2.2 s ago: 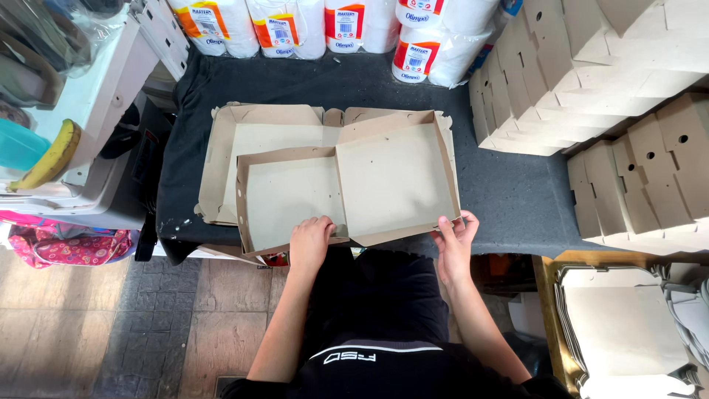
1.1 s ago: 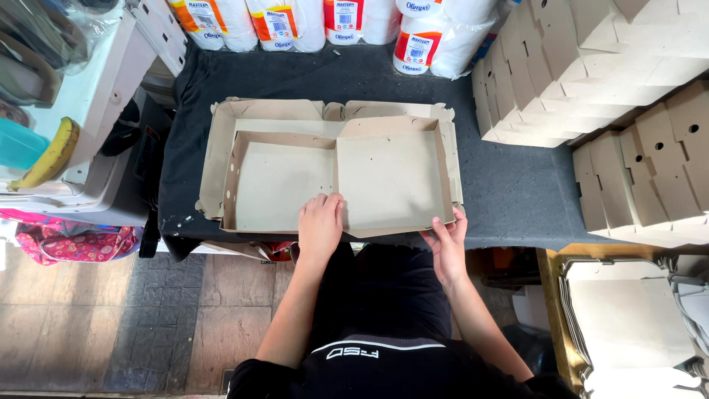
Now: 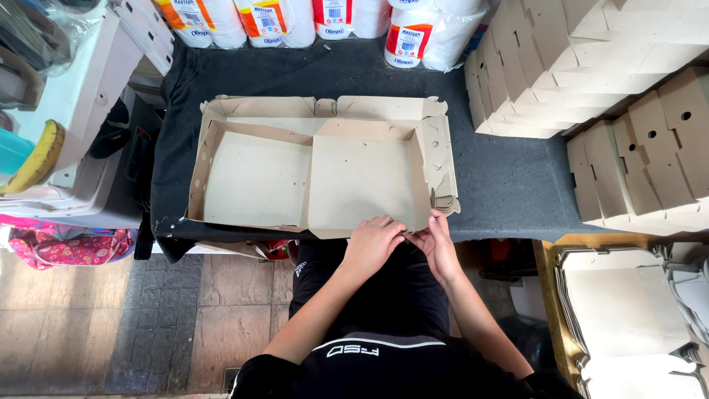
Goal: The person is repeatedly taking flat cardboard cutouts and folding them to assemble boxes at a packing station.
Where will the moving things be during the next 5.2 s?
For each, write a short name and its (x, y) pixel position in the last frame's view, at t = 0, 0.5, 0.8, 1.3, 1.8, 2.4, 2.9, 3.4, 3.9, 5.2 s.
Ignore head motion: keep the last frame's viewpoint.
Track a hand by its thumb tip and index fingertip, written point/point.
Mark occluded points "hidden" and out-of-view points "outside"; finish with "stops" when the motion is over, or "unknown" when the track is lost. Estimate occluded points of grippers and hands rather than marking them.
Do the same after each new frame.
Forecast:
brown cardboard pizza box: (312, 180) (308, 180) (309, 180) (308, 182) (307, 181) (311, 181) (310, 182) (309, 182) (306, 180) (300, 173)
left hand: (401, 239)/(402, 233) (394, 242)/(396, 240) (399, 250)/(398, 241) (394, 256)/(390, 243) (391, 254)/(388, 241) (384, 242)/(384, 230) (384, 245)/(383, 233) (383, 246)/(382, 234) (347, 221)/(340, 209) (345, 230)/(340, 215)
right hand: (433, 217)/(426, 211) (425, 183)/(429, 173) (411, 152)/(415, 143) (394, 144)/(395, 139) (390, 143)/(391, 138) (389, 144)/(389, 140) (387, 144)/(385, 138) (388, 141)/(385, 137) (375, 140)/(372, 131) (298, 133)/(303, 126)

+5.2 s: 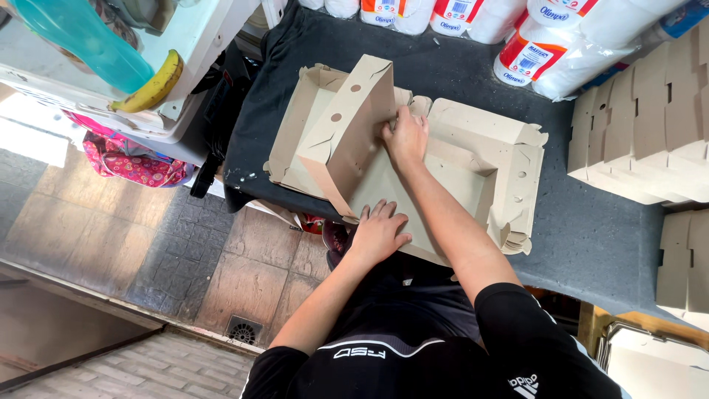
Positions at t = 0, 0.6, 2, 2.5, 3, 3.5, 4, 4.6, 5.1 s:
left hand: (409, 237)/(406, 220) (333, 172)/(307, 147) (349, 184)/(330, 159) (353, 188)/(336, 165) (354, 192)/(340, 167) (358, 205)/(352, 180) (357, 204)/(351, 181) (352, 207)/(349, 181) (332, 211)/(336, 179)
right hand: (387, 126)/(396, 119) (389, 128)/(396, 123) (365, 137)/(363, 132) (347, 157)/(348, 147) (349, 163)/(352, 140) (393, 92)/(393, 94) (390, 97)/(389, 96) (407, 89)/(401, 100) (406, 79)/(400, 60)

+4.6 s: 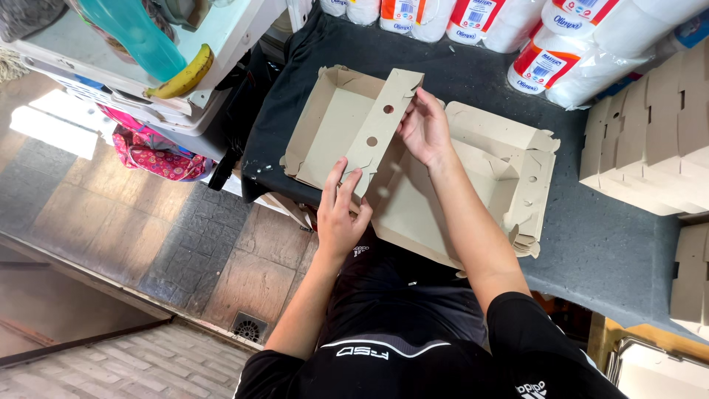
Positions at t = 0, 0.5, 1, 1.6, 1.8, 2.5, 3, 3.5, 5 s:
brown cardboard pizza box: (397, 168) (396, 166) (384, 165) (409, 157) (410, 153) (421, 153) (429, 153) (436, 156) (436, 156)
left hand: (361, 198)/(359, 171) (342, 200)/(347, 168) (317, 183)/(323, 183) (308, 182)/(316, 190) (310, 177)/(319, 185) (335, 186)/(332, 204) (343, 187)/(342, 205) (458, 237)/(458, 231) (468, 237)/(469, 217)
right hand: (419, 88)/(413, 98) (419, 78)/(414, 61) (383, 128)/(384, 115) (382, 187)/(381, 170) (390, 202)/(394, 179) (413, 219)/(416, 197) (429, 220)/(425, 208) (483, 229)/(486, 222) unknown

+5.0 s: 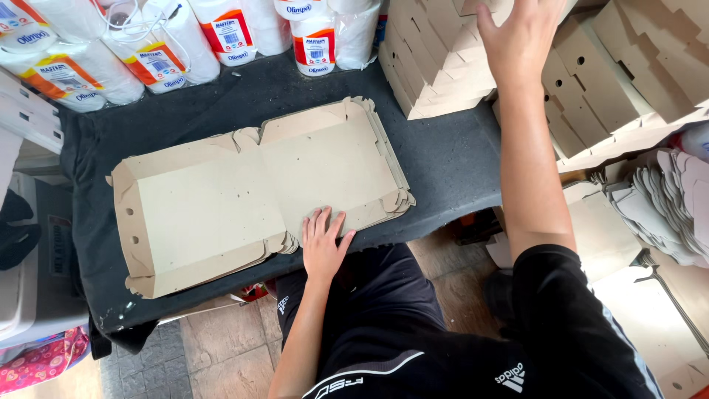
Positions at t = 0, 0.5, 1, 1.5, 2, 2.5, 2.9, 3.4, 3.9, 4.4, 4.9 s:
brown cardboard pizza box: hidden hidden (484, 6) (322, 67) (295, 171) (315, 146) (316, 149) (293, 181) (292, 188) (303, 166) (311, 160)
left hand: (353, 230)/(343, 214) (353, 231)/(343, 214) (352, 231)/(342, 215) (350, 232)/(341, 216) (352, 233)/(342, 215) (352, 232)/(341, 214) (347, 232)/(340, 217) (318, 220)/(293, 197) (312, 209)/(294, 184) (305, 225)/(290, 200) (202, 255)/(212, 214)

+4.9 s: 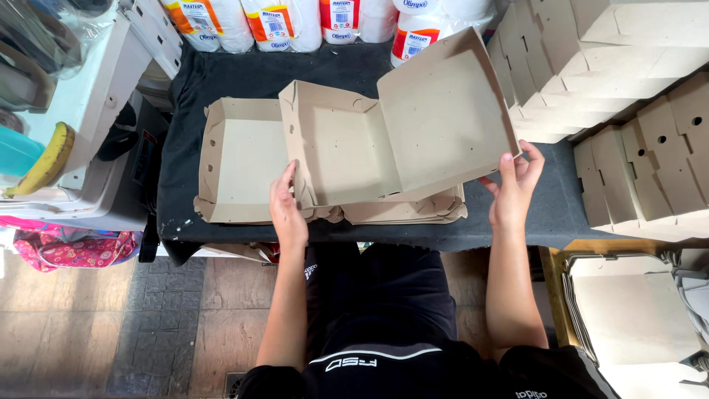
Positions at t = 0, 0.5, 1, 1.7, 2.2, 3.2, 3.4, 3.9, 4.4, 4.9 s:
brown cardboard pizza box: (393, 139) (361, 158) (357, 159) (346, 160) (331, 162) (336, 167) stops
left hand: (277, 191)/(291, 160) (286, 194)/(280, 184) (345, 211)/(348, 205) (363, 202)/(364, 195) (412, 219)/(417, 214) (423, 209)/(421, 202) (420, 179)/(418, 171) (420, 134)/(427, 126) (421, 137)/(424, 140) (420, 142)/(423, 138)
right hand: (509, 155)/(522, 145) (477, 173)/(485, 167) (469, 183)/(478, 178) (445, 199)/(460, 187) (427, 210)/(441, 198) (440, 231)/(441, 213) (439, 235)/(439, 215) (436, 243)/(437, 223) stops

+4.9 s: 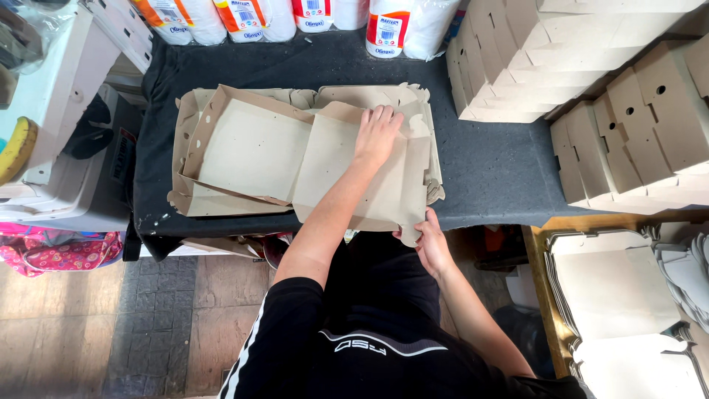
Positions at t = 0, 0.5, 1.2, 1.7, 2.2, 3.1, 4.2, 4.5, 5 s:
brown cardboard pizza box: (306, 157) (313, 160) (327, 165) (330, 165) (329, 165) (324, 161) (317, 165) stops
left hand: (393, 128)/(395, 124) (310, 107)/(312, 95) (299, 131)/(299, 129) (298, 132)/(301, 131) (300, 129)/(301, 127) (200, 156)/(202, 156) (221, 181)/(220, 181) (207, 215)/(213, 219) (213, 214)/(218, 220)
right hand: (414, 226)/(412, 208) (433, 212)/(431, 192) (465, 188)/(458, 178) (472, 180)/(458, 177) (461, 184)/(469, 174) (401, 187)/(406, 172) (308, 235)/(306, 214) stops

